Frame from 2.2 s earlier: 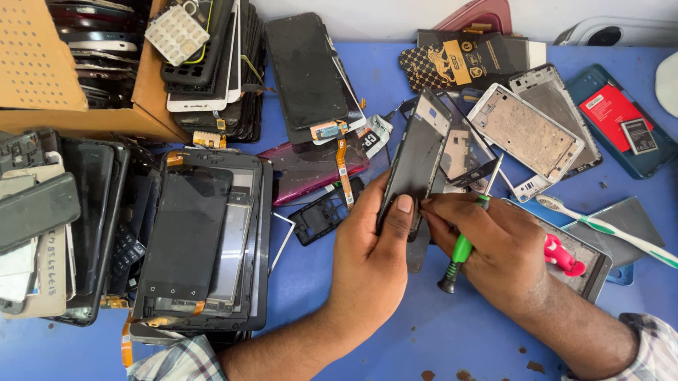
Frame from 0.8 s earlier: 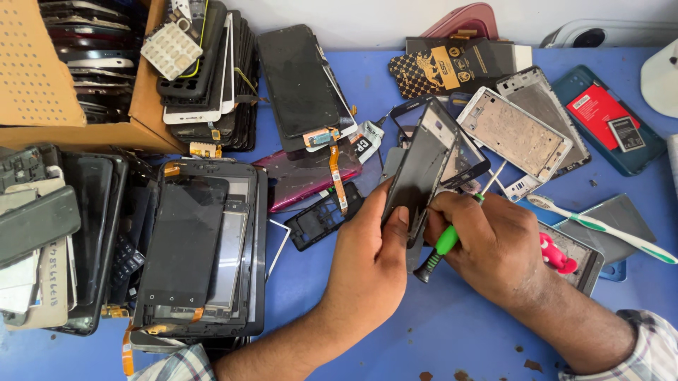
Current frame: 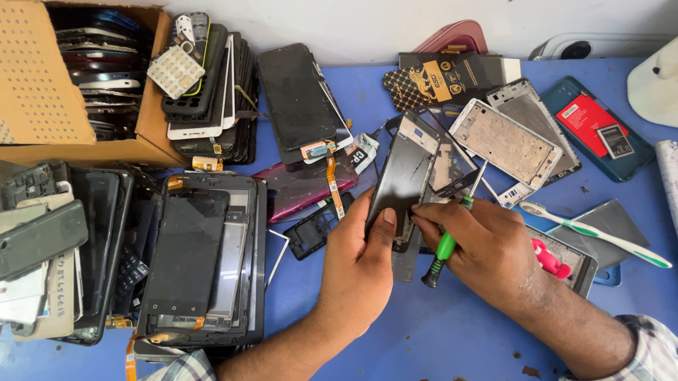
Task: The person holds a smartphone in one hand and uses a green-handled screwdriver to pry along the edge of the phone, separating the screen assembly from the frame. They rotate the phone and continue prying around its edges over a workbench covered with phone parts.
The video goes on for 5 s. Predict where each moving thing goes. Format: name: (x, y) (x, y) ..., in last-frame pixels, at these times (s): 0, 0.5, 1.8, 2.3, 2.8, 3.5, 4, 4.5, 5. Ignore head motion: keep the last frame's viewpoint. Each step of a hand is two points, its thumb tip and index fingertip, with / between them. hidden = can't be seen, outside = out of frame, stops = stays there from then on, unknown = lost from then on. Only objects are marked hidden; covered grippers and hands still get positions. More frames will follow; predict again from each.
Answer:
smartphone frame with dark backing: (404, 178) (411, 185) (423, 216) (414, 191) (405, 168) (407, 155) (407, 147) (419, 158) (420, 158)
green-handled screwdriver: (453, 231) (447, 232) (535, 159) (543, 174) (529, 190) (509, 194) (472, 197) (567, 223) (547, 241)
small black film scrap: hidden hidden (488, 144) (488, 139) (480, 164) (461, 181) hidden hidden hidden
left hand: (392, 211)/(403, 197) (398, 226)/(400, 201) (407, 242)/(419, 232) (391, 221)/(406, 209) (376, 204)/(396, 191) (377, 197)/(402, 181) (380, 193)/(400, 173) (385, 199)/(408, 182) (383, 205)/(405, 184)
right hand: (417, 230)/(425, 211) (431, 233)/(429, 215) (508, 139)/(524, 141) (516, 149)/(528, 152) (501, 162)/(509, 168) (484, 178)/(484, 175) (453, 206)/(439, 201) (560, 226)/(516, 191) (567, 233)/(531, 198)

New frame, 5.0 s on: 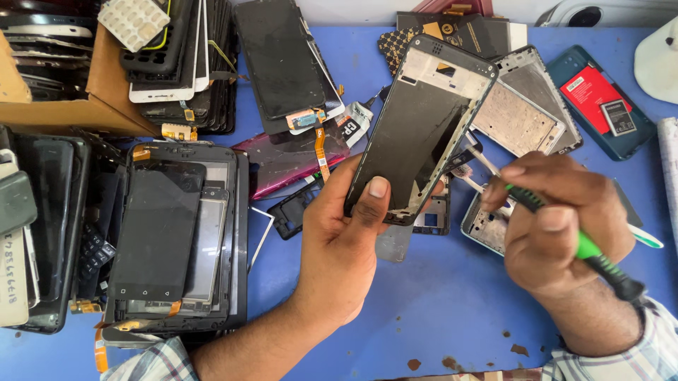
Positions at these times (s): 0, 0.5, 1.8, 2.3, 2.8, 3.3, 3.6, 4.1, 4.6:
smartphone frame with dark backing: (422, 129) (420, 131) (420, 135) (421, 135) (419, 137) (402, 137) (394, 126) stops
green-handled screwdriver: (551, 219) (519, 244) (527, 223) (520, 228) (510, 228) (514, 206) (511, 207) (500, 210) (513, 191)
left hand: (380, 180)/(403, 159) (381, 182)/(401, 159) (387, 182)/(400, 161) (388, 183)/(400, 159) (386, 183)/(397, 160) (374, 178)/(388, 158) (369, 171)/(381, 150) stops
right hand: (576, 212)/(535, 174) (500, 209)/(487, 198) (504, 187)/(487, 184) (495, 188)/(482, 189) (474, 194)/(465, 199) (472, 175)/(499, 160) (454, 191)/(474, 175) (445, 191)/(463, 178) (465, 181)/(469, 172)

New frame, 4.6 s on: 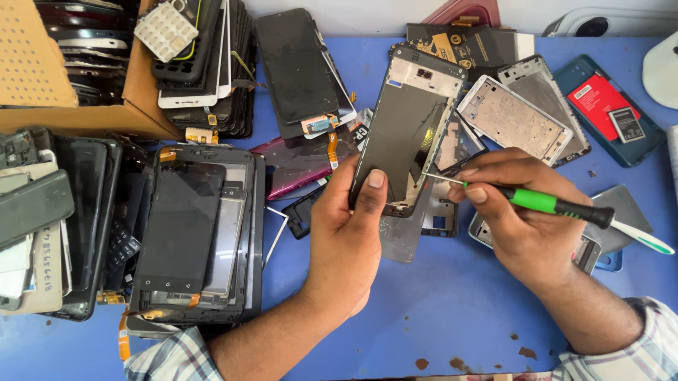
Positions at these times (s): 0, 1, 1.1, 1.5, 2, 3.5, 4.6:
smartphone frame with dark backing: (407, 131) (415, 133) (416, 133) (414, 133) (415, 132) (420, 182) (420, 191)
green-handled screwdriver: (519, 197) (529, 183) (530, 179) (532, 185) (526, 176) (489, 222) (460, 230)
left hand: (379, 174)/(393, 154) (387, 175)/(398, 155) (387, 175)/(400, 155) (386, 175)/(399, 155) (386, 173)/(399, 151) (398, 166)/(415, 206) (405, 173)/(422, 215)
right hand: (471, 186)/(476, 178) (498, 170)/(487, 178) (499, 170)/(487, 175) (494, 176)/(488, 180) (496, 165)/(487, 172) (438, 246)/(439, 228) (438, 256)/(437, 238)

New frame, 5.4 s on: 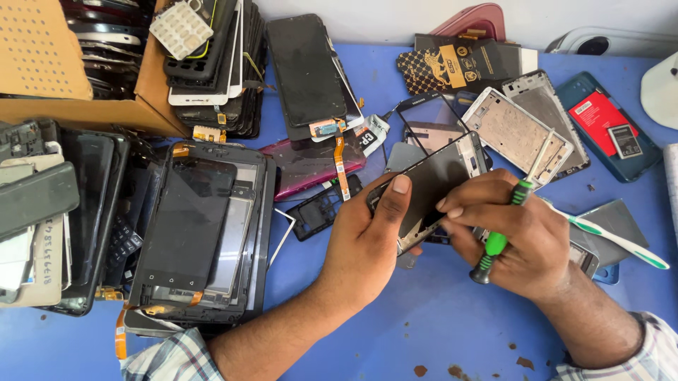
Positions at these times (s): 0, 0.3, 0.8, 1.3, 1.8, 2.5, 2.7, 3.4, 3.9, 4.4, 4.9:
smartphone frame with dark backing: (429, 190) (428, 186) (422, 187) (422, 185) (421, 188) (425, 184) (428, 179) (427, 181) (426, 176) (429, 153) (428, 165)
green-handled screwdriver: (510, 214) (502, 207) (486, 199) (489, 202) (487, 201) (484, 197) (485, 196) (480, 203) (517, 209) (530, 198) (512, 202)
left hand: (401, 177)/(425, 205) (403, 182)/(427, 197) (408, 185)/(419, 205) (405, 187)/(411, 213) (407, 190)/(420, 201) (411, 191)/(425, 199) (415, 193)/(428, 194) (415, 201)/(425, 192) (390, 190)/(411, 203) (403, 199)/(400, 165) (411, 207)/(413, 187)
right hand: (438, 218)/(464, 208) (425, 233)/(463, 207) (424, 237)/(452, 204) (428, 234)/(456, 207) (427, 237)/(454, 206) (427, 235)/(454, 205) (429, 234)/(457, 206) (432, 227)/(452, 212) (439, 224)/(476, 211) (451, 211)/(504, 180) (436, 222)/(480, 186)

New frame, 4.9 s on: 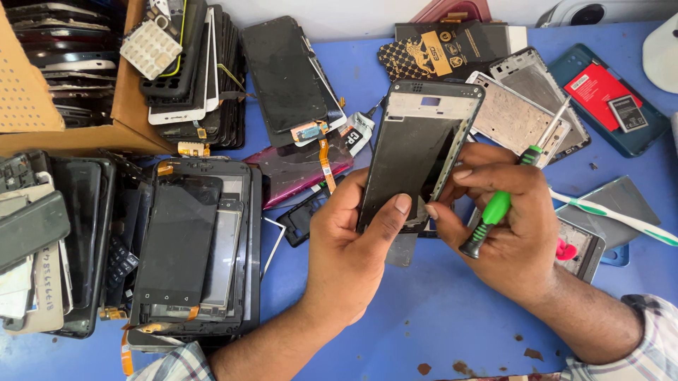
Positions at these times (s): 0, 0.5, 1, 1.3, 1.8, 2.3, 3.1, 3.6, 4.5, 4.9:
smartphone frame with dark backing: (418, 157) (421, 161) (424, 163) (427, 160) (425, 156) (416, 158) (412, 155) (417, 159) (401, 153) (397, 154)
green-handled screwdriver: (510, 187) (507, 188) (507, 189) (506, 188) (491, 204) (478, 220) (492, 202) (488, 200) (520, 215) (513, 231)
left hand: (404, 201)/(405, 181) (407, 203)/(410, 184) (411, 206)/(415, 189) (412, 205)/(415, 194) (412, 204)/(414, 196) (409, 202)/(412, 194) (402, 205)/(408, 192) (407, 205)/(407, 197) (397, 191)/(406, 180) (397, 193)/(405, 180)
right hand: (433, 214)/(474, 174) (430, 210)/(470, 178) (433, 206)/(473, 180) (434, 199)/(471, 182) (436, 202)/(450, 188) (428, 197)/(437, 195) (426, 203)/(446, 186) (430, 207)/(449, 196) (575, 228)/(480, 171) (547, 216)/(463, 195)

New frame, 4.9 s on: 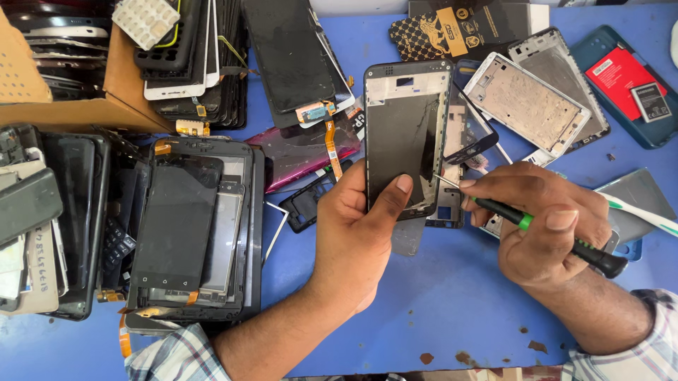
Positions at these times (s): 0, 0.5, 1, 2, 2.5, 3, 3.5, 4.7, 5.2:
smartphone frame with dark backing: (407, 140) (406, 140) (415, 144) (420, 201) (398, 197) (397, 199) (401, 200) (391, 207) (393, 208)
green-handled screwdriver: (528, 222) (537, 197) (547, 191) (532, 202) (529, 207) (533, 209) (535, 215) (526, 205) (530, 198)
left hand: (405, 181)/(414, 167) (402, 176)/(411, 163) (408, 183)/(418, 171) (424, 185)/(444, 174) (404, 174)/(420, 156) (403, 174)/(425, 164) (412, 177)/(430, 165) (406, 181)/(424, 172) (405, 180)/(426, 172)
right hand: (569, 208)/(474, 184) (587, 163)/(481, 187) (606, 160)/(491, 186) (492, 175)/(505, 151) (476, 184)/(494, 168) (481, 186)/(500, 169) (478, 188)/(497, 174) (459, 187)/(469, 179) (468, 192)/(476, 179)

